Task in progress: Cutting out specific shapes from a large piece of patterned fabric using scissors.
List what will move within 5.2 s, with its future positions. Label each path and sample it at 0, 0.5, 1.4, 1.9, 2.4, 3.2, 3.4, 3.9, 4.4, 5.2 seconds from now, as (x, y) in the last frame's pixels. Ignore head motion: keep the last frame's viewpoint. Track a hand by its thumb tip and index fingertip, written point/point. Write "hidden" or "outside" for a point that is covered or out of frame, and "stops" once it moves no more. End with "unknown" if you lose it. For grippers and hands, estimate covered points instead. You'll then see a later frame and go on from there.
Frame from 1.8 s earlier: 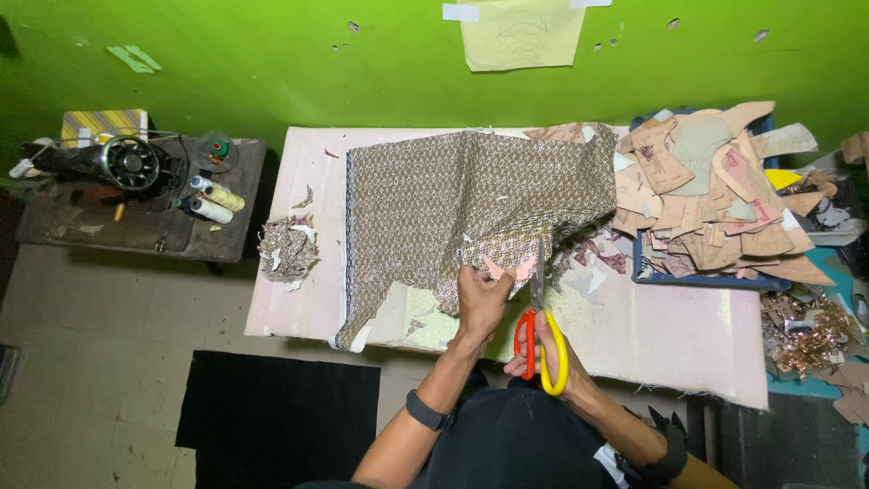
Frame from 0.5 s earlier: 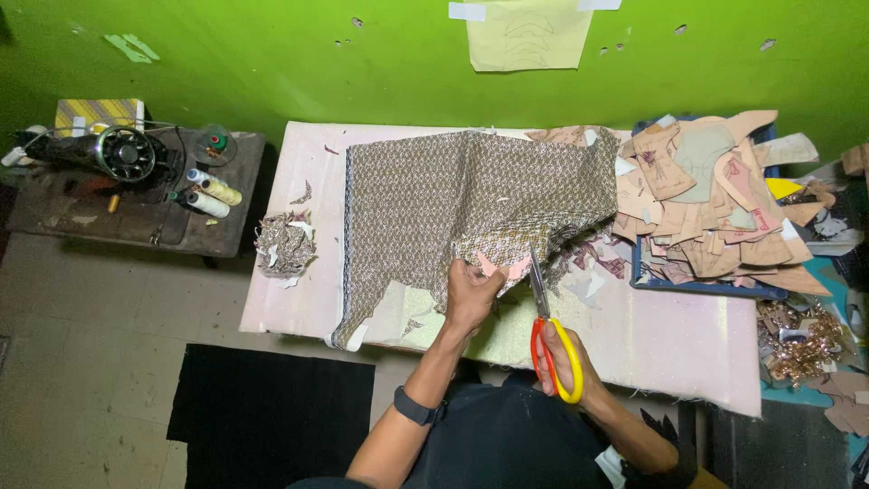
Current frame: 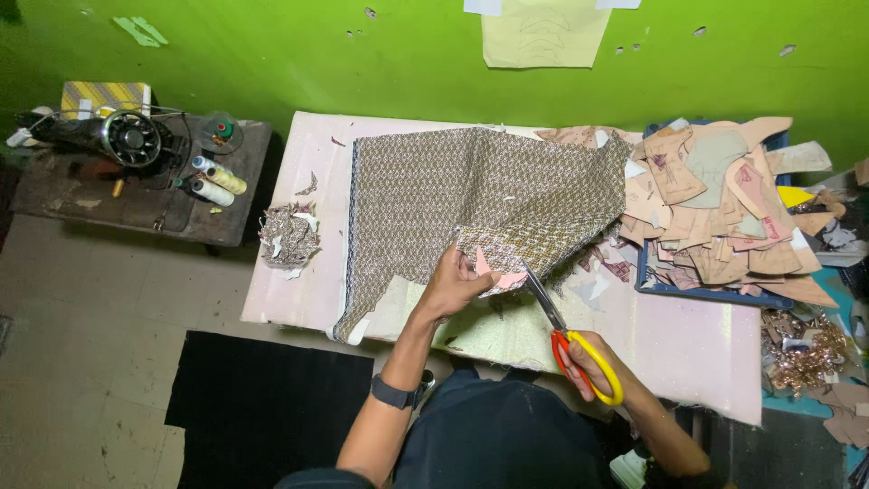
scissors with red and yellow handles: (562, 331) (563, 336) (583, 344) (578, 347) (576, 345) (567, 342) (567, 340) (563, 340) (557, 341) (551, 334)
pink scalloped template with fabric piece: (494, 276) (491, 280) (489, 297) (493, 303) (492, 302) (497, 303) (499, 301) (507, 300) (514, 300) (528, 295)
left hand: (497, 277)/(488, 246) (494, 279)/(488, 243) (492, 305)/(503, 254) (495, 311)/(505, 252) (495, 311)/(503, 251) (499, 314)/(506, 256) (504, 312)/(512, 257) (510, 310)/(513, 249) (517, 311)/(519, 253) (533, 300)/(522, 238)
right hand: (576, 344)/(573, 369) (580, 347)/(577, 371) (590, 363)/(597, 366) (576, 366)/(596, 363) (577, 370)/(596, 362) (564, 372)/(588, 357) (573, 368)/(585, 356) (576, 365)/(571, 357) (573, 362)/(566, 364) (565, 356)/(552, 360)

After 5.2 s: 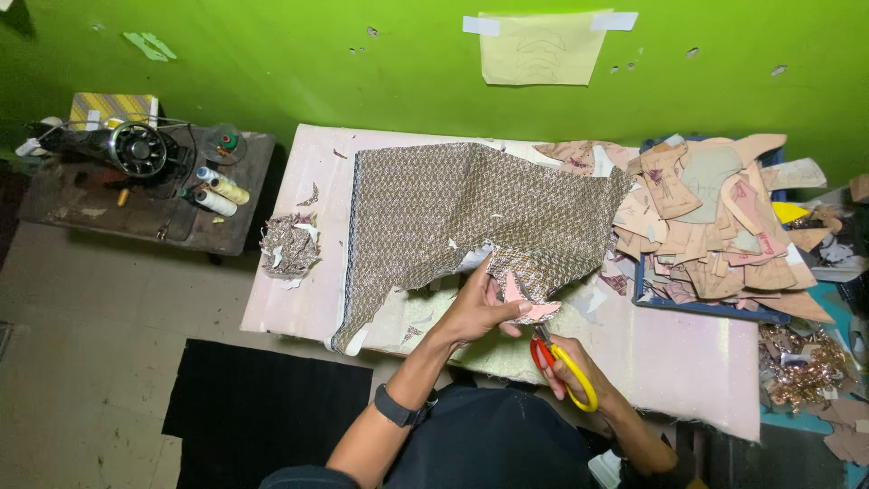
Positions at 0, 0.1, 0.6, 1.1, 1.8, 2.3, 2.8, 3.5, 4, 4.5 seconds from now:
scissors with red and yellow handles: (546, 341) (547, 339) (547, 338) (547, 336) (566, 335) (575, 341) (577, 329) (579, 320) (606, 329) (594, 315)
pink scalloped template with fabric piece: (523, 302) (526, 301) (533, 303) (538, 306) (515, 310) (501, 312) (496, 313) (493, 311) (492, 309) (496, 321)
left hand: (527, 307)/(517, 245) (531, 304)/(517, 244) (540, 307)/(527, 247) (544, 313)/(531, 250) (519, 325)/(521, 261) (502, 322)/(505, 285) (496, 323)/(508, 283) (493, 321)/(511, 281) (491, 319)/(503, 281) (496, 330)/(508, 296)
right hand: (559, 364)/(546, 367) (561, 362)/(545, 365) (562, 357)/(543, 363) (564, 354)/(541, 361) (585, 355)/(571, 365) (589, 360)/(590, 366) (588, 348)/(593, 349) (584, 341)/(601, 340) (610, 352)/(633, 355) (599, 335)/(623, 336)

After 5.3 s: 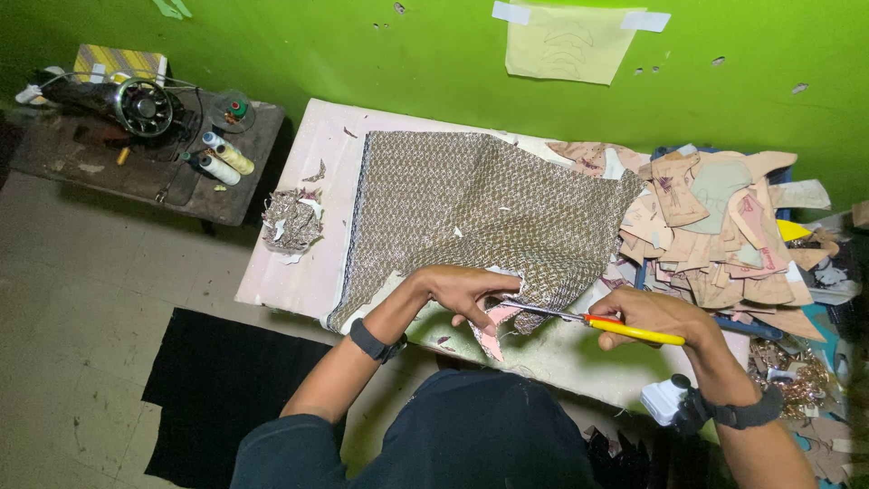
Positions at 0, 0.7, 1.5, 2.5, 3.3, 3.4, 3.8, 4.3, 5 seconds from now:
scissors with red and yellow handles: (588, 319) (583, 318) (576, 324) (569, 327) (599, 309) (604, 292) (620, 259) (682, 260) (692, 262)
large brown patterned fabric: (475, 223) (472, 223) (472, 224) (476, 226) (495, 255) stops
pink scalloped template with fabric piece: (490, 327) (491, 328) (488, 329) (491, 328) (463, 282) (493, 251) (550, 262) (569, 268) (578, 271)
left hand: (491, 333)/(516, 305) (492, 331)/(529, 295) (487, 331)/(531, 301) (490, 330)/(528, 297) (463, 287)/(507, 246) (494, 254)/(514, 189) (543, 265)/(507, 197) (557, 277)/(527, 224) (561, 271)/(560, 259)
right hand: (597, 354)/(620, 329) (595, 359)/(605, 330) (589, 367)/(609, 331) (588, 370)/(571, 328) (599, 346)/(609, 323) (583, 323)/(598, 311) (563, 285)/(588, 275) (600, 270)/(625, 264) (611, 273)/(637, 264)

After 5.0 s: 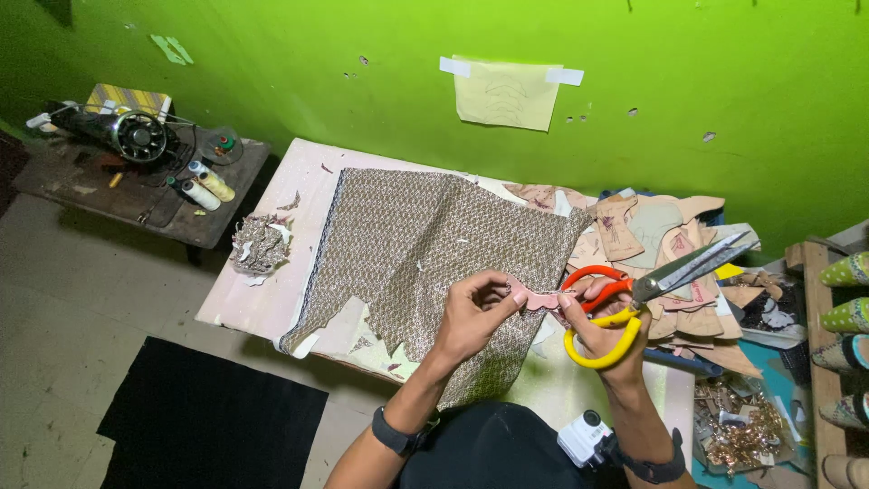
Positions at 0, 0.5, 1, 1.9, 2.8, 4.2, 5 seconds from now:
scissors with red and yellow handles: (634, 292) (632, 293) (635, 291) (627, 286) (566, 292) (580, 281) (584, 282)
pink scalloped template with fabric piece: (536, 299) (531, 300) (532, 298) (529, 297) (533, 318) (534, 299) (540, 299)
left hand: (521, 298)/(521, 288) (516, 298)/(515, 289) (516, 295)/(516, 291) (511, 291)/(509, 284) (520, 324)/(526, 314) (516, 312)/(534, 280) (514, 294)/(508, 263)
right hand: (566, 302)/(588, 293) (559, 301)/(583, 295) (561, 297)/(585, 292) (560, 293)/(581, 288) (541, 302)/(548, 288) (549, 295)/(567, 289) (555, 293)/(565, 283)

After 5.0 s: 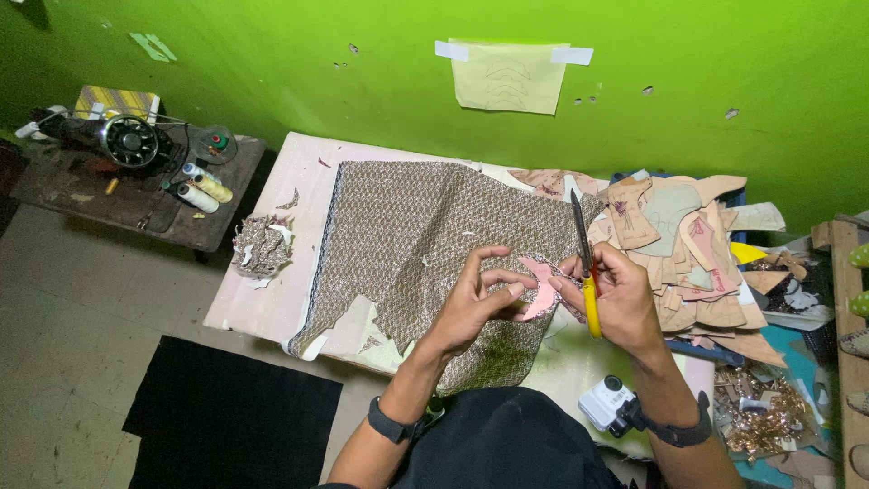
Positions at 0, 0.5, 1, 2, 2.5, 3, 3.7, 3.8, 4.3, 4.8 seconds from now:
scissors with red and yellow handles: (588, 270) (571, 283) (601, 274) (532, 318) (531, 320) (533, 320) (532, 316) (532, 316) (531, 314) (565, 287)
pink scalloped template with fabric piece: (542, 289) (539, 295) (517, 266) (493, 247) (494, 248) (493, 247) (497, 249) (498, 248) (495, 244) (512, 263)
left hand: (514, 285)/(508, 253) (528, 312)/(532, 294) (516, 286)/(513, 261) (500, 264)/(486, 244) (501, 265)/(487, 245) (500, 266)/(484, 245) (505, 267)/(488, 246) (506, 268)/(489, 244) (503, 264)/(487, 246) (516, 287)/(509, 262)
right hand: (557, 282)/(568, 272) (547, 291)/(560, 276) (568, 288)/(587, 282) (525, 328)/(518, 332) (520, 327)/(519, 336) (524, 331)/(527, 338) (520, 327)/(520, 329) (520, 327)/(519, 329) (516, 324)/(520, 339) (528, 303)/(543, 296)

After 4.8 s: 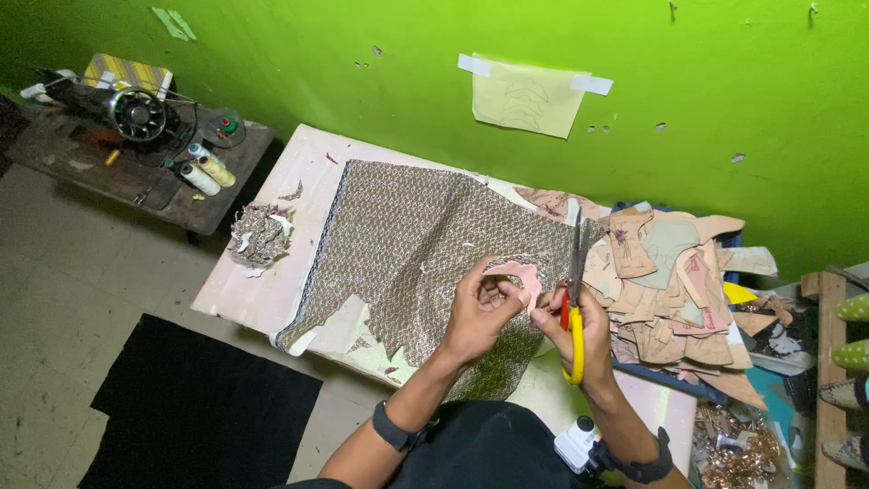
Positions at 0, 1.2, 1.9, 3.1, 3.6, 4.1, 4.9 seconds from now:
scissors with red and yellow handles: (574, 302) (547, 331) stops
pink scalloped template with fabric piece: (524, 273) (503, 267) (509, 270) (509, 272) (511, 274) (514, 276) (520, 280)
left hand: (526, 297)/(521, 271) (506, 275)/(502, 260) (510, 280)/(506, 265) (512, 282)/(508, 269) (514, 287)/(512, 274) (517, 288)/(512, 276) (521, 285)/(521, 285)
right hand: (536, 313)/(551, 308) (536, 337)/(538, 349) (533, 344)/(531, 354) (539, 349)/(540, 359) (534, 349)/(542, 353) (533, 348)/(542, 350) (540, 349)/(528, 343)

